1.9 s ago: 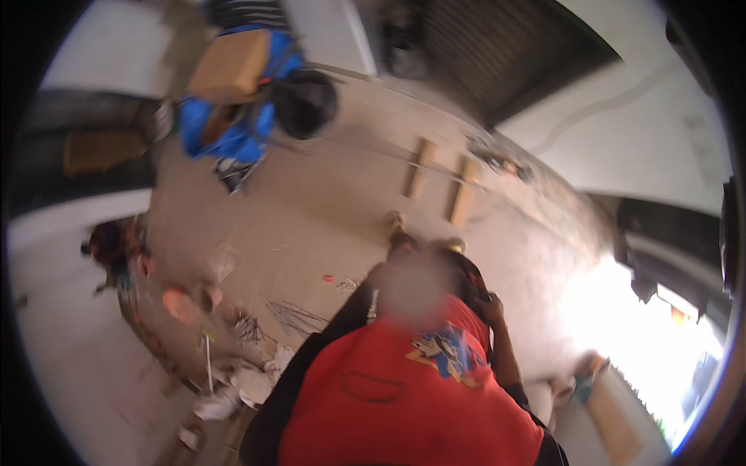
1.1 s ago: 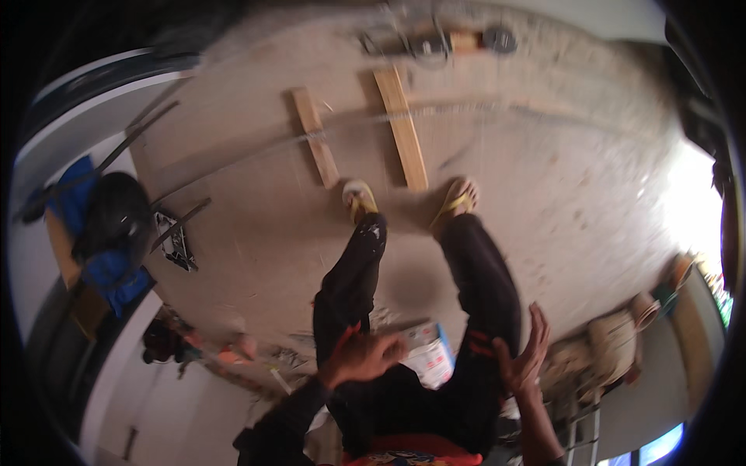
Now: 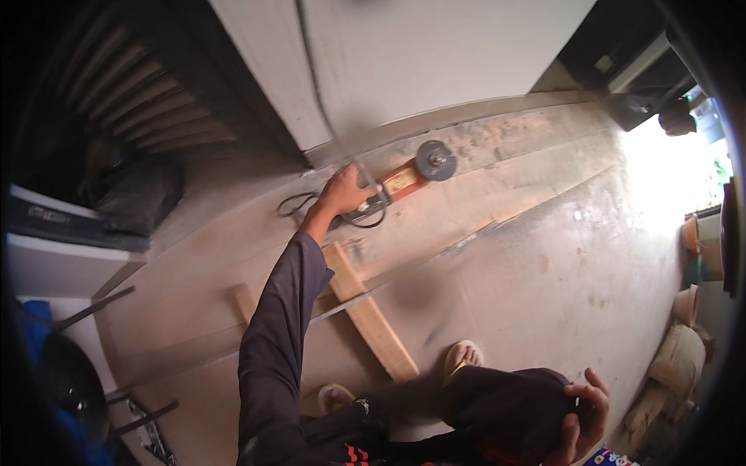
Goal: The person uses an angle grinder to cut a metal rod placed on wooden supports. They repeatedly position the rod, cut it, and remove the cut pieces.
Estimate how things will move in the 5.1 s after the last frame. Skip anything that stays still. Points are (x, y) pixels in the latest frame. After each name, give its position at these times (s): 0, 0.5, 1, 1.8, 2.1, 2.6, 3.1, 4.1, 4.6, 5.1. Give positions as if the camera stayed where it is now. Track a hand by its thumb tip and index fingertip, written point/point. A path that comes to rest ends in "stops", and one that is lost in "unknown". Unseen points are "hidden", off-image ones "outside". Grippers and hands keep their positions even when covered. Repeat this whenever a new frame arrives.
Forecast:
red angle grinder: (400, 182) (405, 184) (356, 200) (409, 327) (424, 322) (430, 323) (436, 317) (420, 321) (434, 309) (404, 314)
left hand: (378, 191)/(358, 168) (387, 210)/(379, 177) (350, 241)/(327, 205) (416, 396)/(399, 347) (425, 392)/(419, 356) (430, 396)/(427, 372) (445, 386)/(432, 344) (413, 394)/(416, 370) (437, 383)/(436, 356) (411, 399)/(414, 367)
right hand: (577, 414)/(588, 378) (577, 446)/(593, 415) (594, 428)/(595, 399) (442, 310)/(387, 303) (457, 308)/(405, 306) (459, 306)/(408, 306) (463, 300)/(412, 309) (448, 301)/(402, 301) (462, 296)/(416, 305) (416, 363)/(375, 345)

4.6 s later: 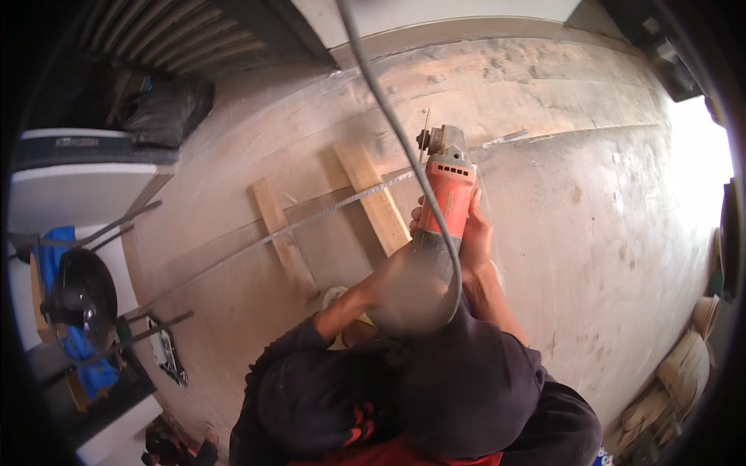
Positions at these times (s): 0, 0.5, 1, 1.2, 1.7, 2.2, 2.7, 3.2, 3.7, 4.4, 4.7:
red angle grinder: (446, 198) (413, 200) (409, 211) (404, 204) (411, 225) (380, 227) (378, 227) (379, 220) stops
long ribbed metal rod: (291, 226) (291, 226) (291, 226) (291, 226) (291, 226) (283, 234) (277, 232) stops
left hand: (442, 283)/(446, 255) (411, 299)/(422, 266) (405, 319)/(422, 292) (401, 305)/(414, 288) (387, 276)/(393, 269) (329, 213)/(326, 204) stops
right hand: (480, 191)/(429, 193) (421, 254)/(383, 239) (411, 272)/(389, 236) (385, 259)/(391, 224) (404, 272)/(426, 235) (381, 269)/(399, 233) (388, 264)/(401, 229) (384, 262)/(400, 229) stops

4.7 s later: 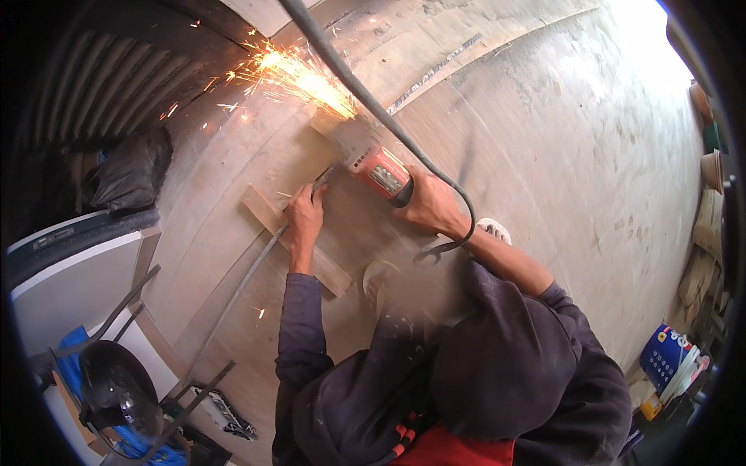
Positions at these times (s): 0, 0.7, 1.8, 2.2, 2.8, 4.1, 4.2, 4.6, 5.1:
red angle grinder: (380, 170) (378, 168) (370, 160) stops

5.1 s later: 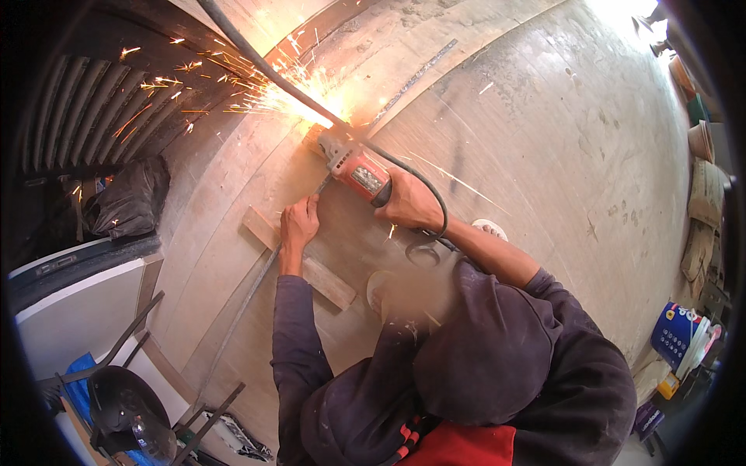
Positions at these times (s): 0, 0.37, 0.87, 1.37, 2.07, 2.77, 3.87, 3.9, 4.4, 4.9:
left hand: (317, 194)/(310, 206) (311, 209)/(300, 210) (309, 208)/(300, 215) (311, 205)/(301, 219) stops

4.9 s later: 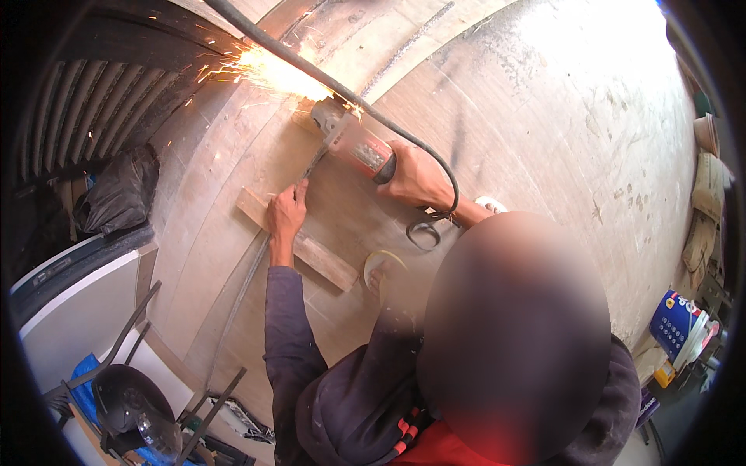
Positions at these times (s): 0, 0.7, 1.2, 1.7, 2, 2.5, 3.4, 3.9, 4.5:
left hand: (305, 180)/(296, 199) (306, 180)/(296, 198) (306, 179)/(296, 199) (304, 178)/(296, 198) (303, 177)/(294, 199) (301, 178)/(294, 199) (298, 182)/(294, 182) stops

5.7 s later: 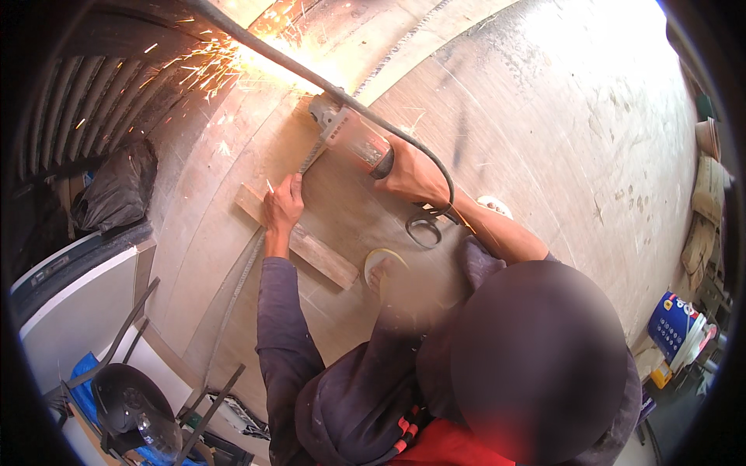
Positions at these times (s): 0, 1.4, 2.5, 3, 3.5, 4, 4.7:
left hand: (300, 173)/(295, 185) (299, 171)/(296, 185) (298, 172)/(295, 185) (298, 170)/(295, 186) (296, 169)/(294, 187) (296, 169)/(295, 188) (294, 173)/(287, 169)

